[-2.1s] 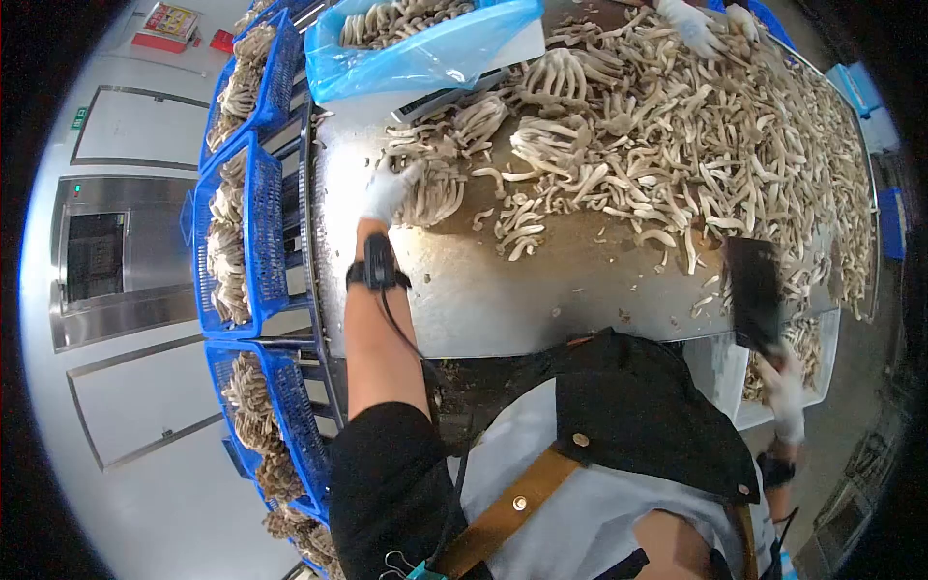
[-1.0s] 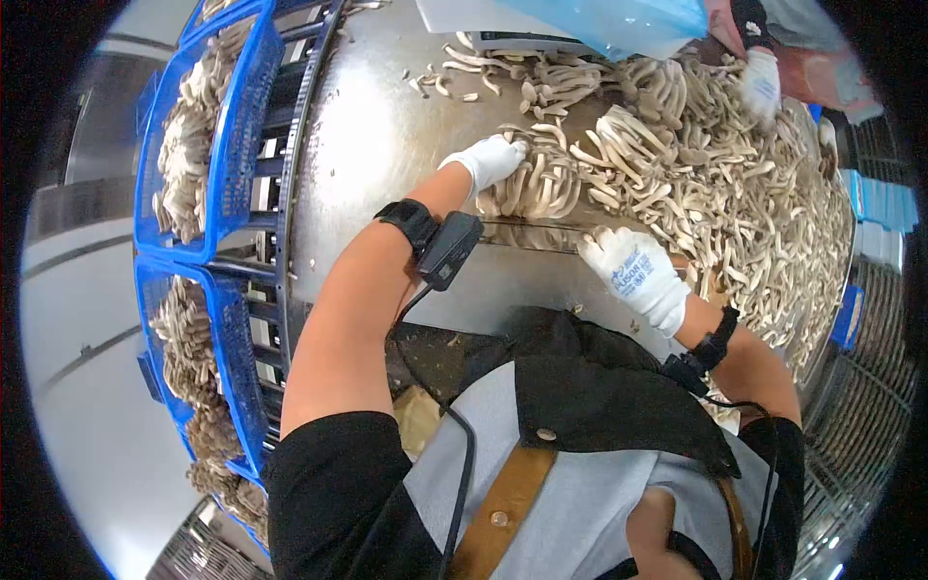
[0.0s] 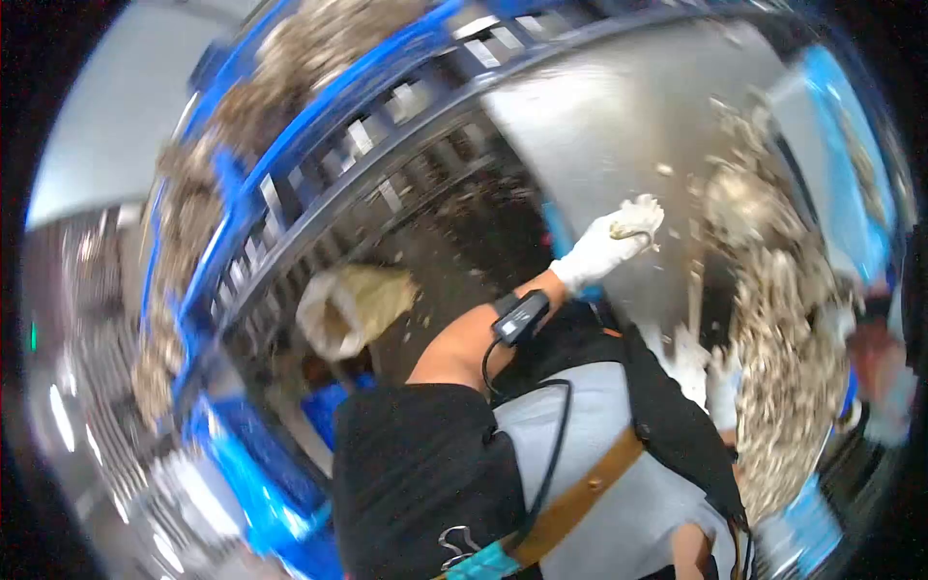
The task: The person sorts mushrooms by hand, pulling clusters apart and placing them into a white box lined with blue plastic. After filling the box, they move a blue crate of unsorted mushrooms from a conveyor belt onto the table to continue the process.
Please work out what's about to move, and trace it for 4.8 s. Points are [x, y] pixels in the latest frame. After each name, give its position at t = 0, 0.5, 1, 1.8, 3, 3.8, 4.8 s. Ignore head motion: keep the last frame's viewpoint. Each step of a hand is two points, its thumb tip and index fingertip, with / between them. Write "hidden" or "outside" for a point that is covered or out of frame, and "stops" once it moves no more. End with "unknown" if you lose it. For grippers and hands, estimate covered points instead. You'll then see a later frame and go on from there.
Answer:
cleaver with wooden handle: [696, 297] [654, 211] [629, 112] stops
large mushroom cluster: [747, 203] [747, 203] [747, 203] [708, 380] hidden hidden hidden
left hand: [641, 246]/[647, 226] [365, 382]/[375, 382] [613, 180]/[603, 170] [711, 364]/[745, 354] [776, 383]/[799, 343] [756, 434]/[759, 429] [745, 422]/[743, 417]
right hand: [718, 350]/[722, 340] [669, 245]/[670, 233] [712, 233]/[709, 221] [710, 395]/[721, 375] [787, 413]/[790, 388] [769, 450]/[777, 420] [739, 453]/[748, 432]

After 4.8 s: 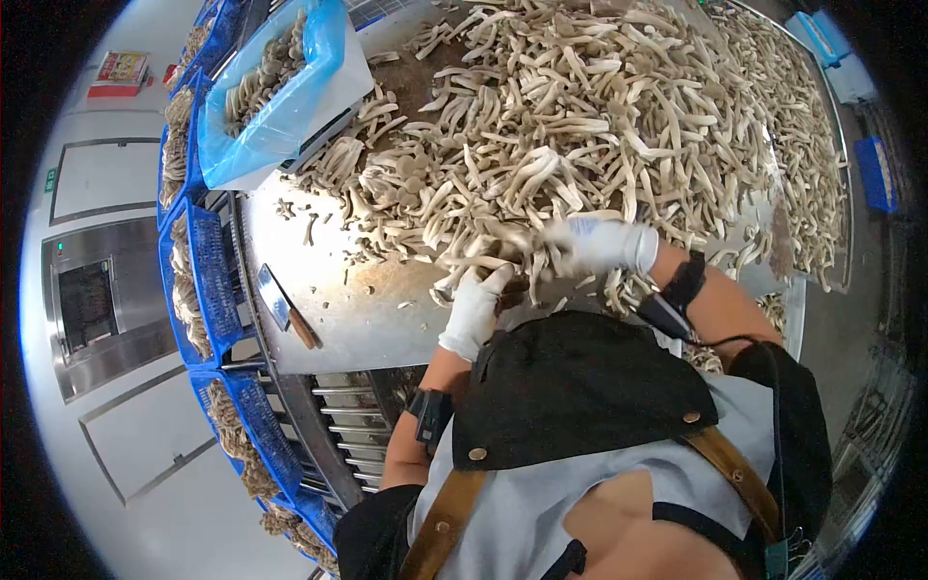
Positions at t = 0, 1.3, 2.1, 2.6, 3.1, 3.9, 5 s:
pale long-stemmed mushroom cluster: [394, 177] [394, 177] [394, 177] [394, 177] [394, 177] [404, 166] [364, 230]
left hand: [505, 266]/[506, 261] [521, 261]/[514, 250] [494, 267]/[453, 243] [472, 267]/[475, 244] [443, 274]/[443, 252] [385, 182]/[397, 143] [356, 223]/[389, 215]
right hand: [565, 268]/[541, 246] [554, 191]/[557, 172] [511, 276]/[521, 245] [490, 241]/[494, 210] [485, 223]/[496, 179] [449, 275]/[449, 231] [487, 201]/[478, 192]

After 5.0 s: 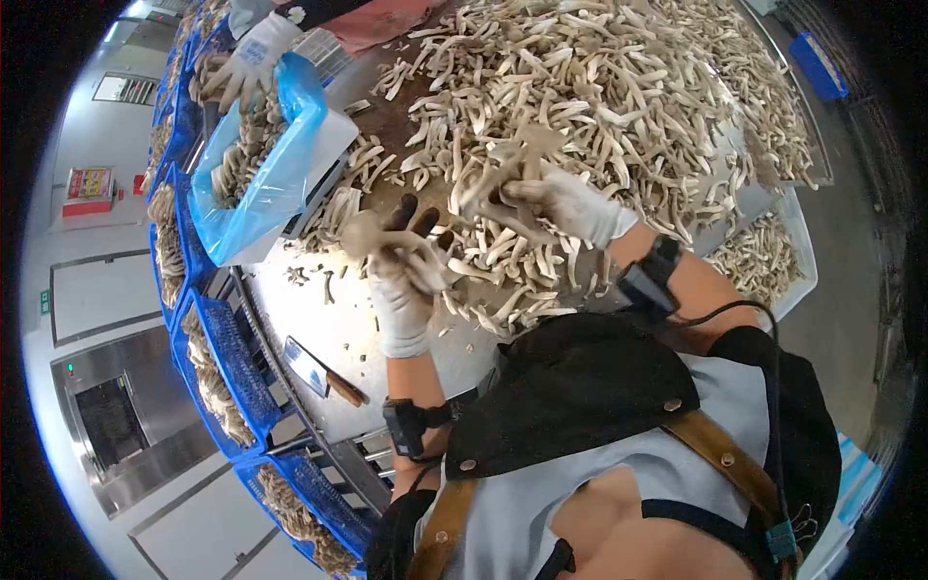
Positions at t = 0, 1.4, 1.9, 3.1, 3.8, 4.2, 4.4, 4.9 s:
small mushroom cluster: [338, 212] [338, 212] [338, 212] [330, 236] [426, 221] [476, 223] [503, 219] hidden
left hand: [391, 242]/[419, 231] [422, 267]/[407, 254] [494, 336]/[455, 301] [332, 269]/[344, 261] [450, 234]/[445, 220] [477, 221]/[480, 204] [506, 226]/[496, 205] [538, 219]/[539, 204]
right hand: [509, 187]/[498, 184] [542, 254]/[534, 231] [534, 173]/[507, 142] [343, 233]/[338, 213] [462, 188]/[460, 179] [521, 223]/[507, 199] [542, 213]/[526, 205] [549, 208]/[531, 182]

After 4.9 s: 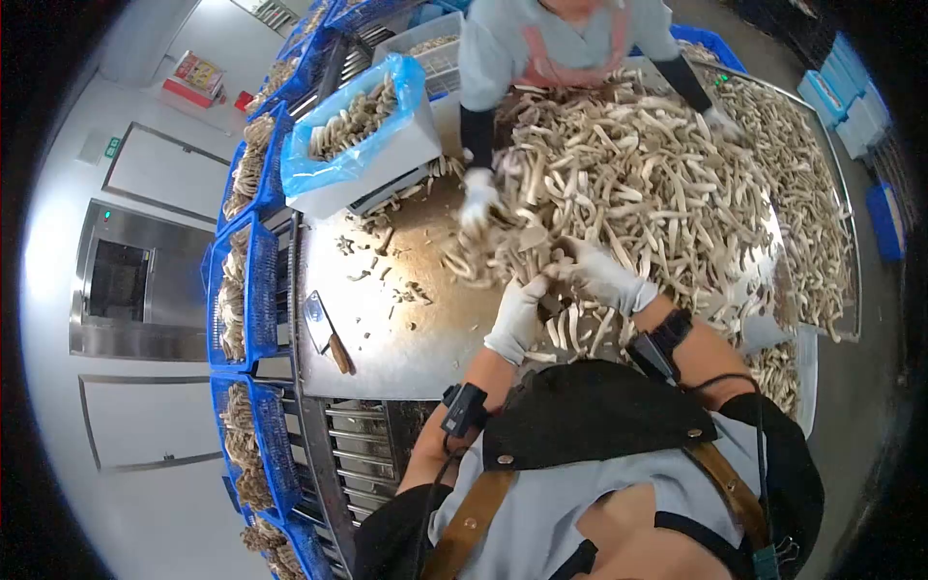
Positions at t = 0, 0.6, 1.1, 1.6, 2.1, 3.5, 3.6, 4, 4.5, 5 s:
cleaver with wooden handle: [325, 329] [325, 329] [325, 329] [325, 329] [325, 329] [325, 329] [325, 329] [325, 329] [298, 322] [288, 222]
left hand: [543, 273]/[549, 262] [522, 274]/[529, 266] [523, 273]/[518, 260] [536, 342]/[509, 311] [573, 195]/[528, 159] [505, 265]/[493, 236] [454, 301]/[450, 278] [229, 399]/[207, 374] [204, 363]/[199, 345] [251, 359]/[242, 347]
right hand: [552, 266]/[548, 242] [564, 252]/[560, 247] [596, 243]/[599, 213] [657, 369]/[678, 322] [661, 208]/[676, 163] [580, 218]/[574, 199] [520, 284]/[512, 270] [422, 277]/[418, 263] [332, 355]/[324, 346] [318, 261]/[316, 241]

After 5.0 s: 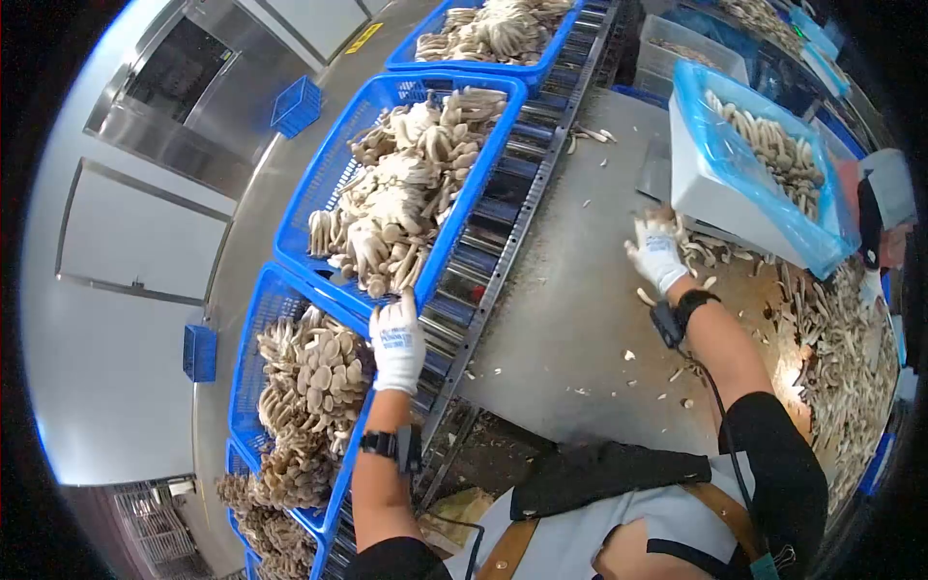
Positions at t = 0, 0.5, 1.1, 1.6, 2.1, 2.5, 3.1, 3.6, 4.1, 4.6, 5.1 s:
cleaver with wooden handle: [657, 180] [679, 206] hidden hidden hidden hidden hidden hidden hidden hidden hidden
blue plastic crate: [402, 188] [449, 198] [588, 301] [677, 462] [756, 526] [797, 469] [797, 387] [833, 355] [848, 397] [876, 391] [883, 401]
left hand: [416, 320]/[408, 291] [544, 335]/[563, 299] [697, 481]/[715, 462] outside/[627, 567] unknown
right hand: [628, 249]/[635, 218] [621, 350]/[623, 316] [698, 372]/[717, 321] [801, 430]/[813, 412] [816, 497]/[816, 472] [830, 456]/[830, 444] [841, 450]/[838, 438] [858, 429]/[853, 420] [878, 406]/[872, 399] [896, 385]/[888, 380] unknown

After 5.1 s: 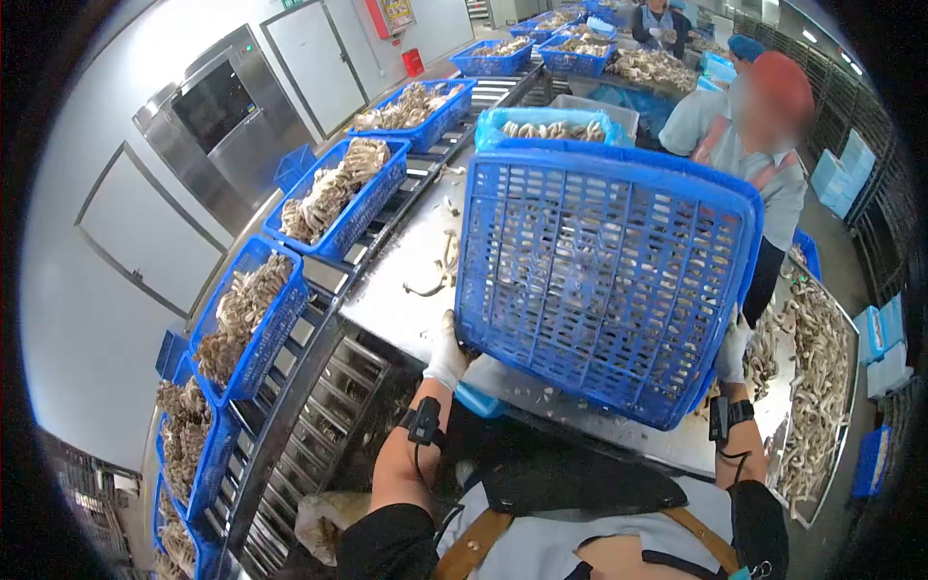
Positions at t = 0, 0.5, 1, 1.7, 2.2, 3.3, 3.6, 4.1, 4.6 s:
blue plastic crate: [602, 283] [358, 319] [301, 472] [303, 409] [314, 386] hidden hidden hidden hidden
left hand: [447, 309]/[469, 309] [315, 397]/[334, 388] [303, 496]/[328, 503] [318, 445]/[320, 446] [401, 399]/[403, 408] [639, 314]/[634, 320] [675, 314]/[681, 320] [655, 364]/[648, 366] [677, 357]/[681, 367]
right hand: [732, 307]/[724, 304] [584, 286]/[585, 271] [322, 460]/[320, 456] [410, 440]/[410, 418] [515, 474]/[529, 457] [705, 338]/[697, 334] [697, 336]/[695, 328] [706, 349]/[705, 333] [673, 376]/[674, 366]

